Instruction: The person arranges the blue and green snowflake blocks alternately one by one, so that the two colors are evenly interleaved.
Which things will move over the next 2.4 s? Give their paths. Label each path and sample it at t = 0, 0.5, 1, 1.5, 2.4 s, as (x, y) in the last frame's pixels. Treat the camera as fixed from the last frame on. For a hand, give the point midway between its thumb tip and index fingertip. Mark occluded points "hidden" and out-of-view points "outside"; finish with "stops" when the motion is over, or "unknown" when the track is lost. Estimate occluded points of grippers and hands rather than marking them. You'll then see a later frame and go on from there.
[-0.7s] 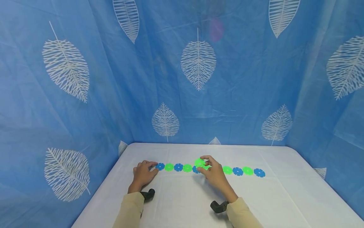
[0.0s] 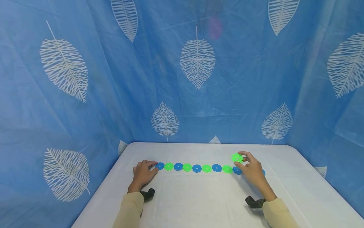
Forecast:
green snowflake block: (237, 158) (261, 159) (271, 168) (272, 171) (271, 172)
right hand: (238, 159) (262, 159) (273, 168) (274, 171) (274, 161)

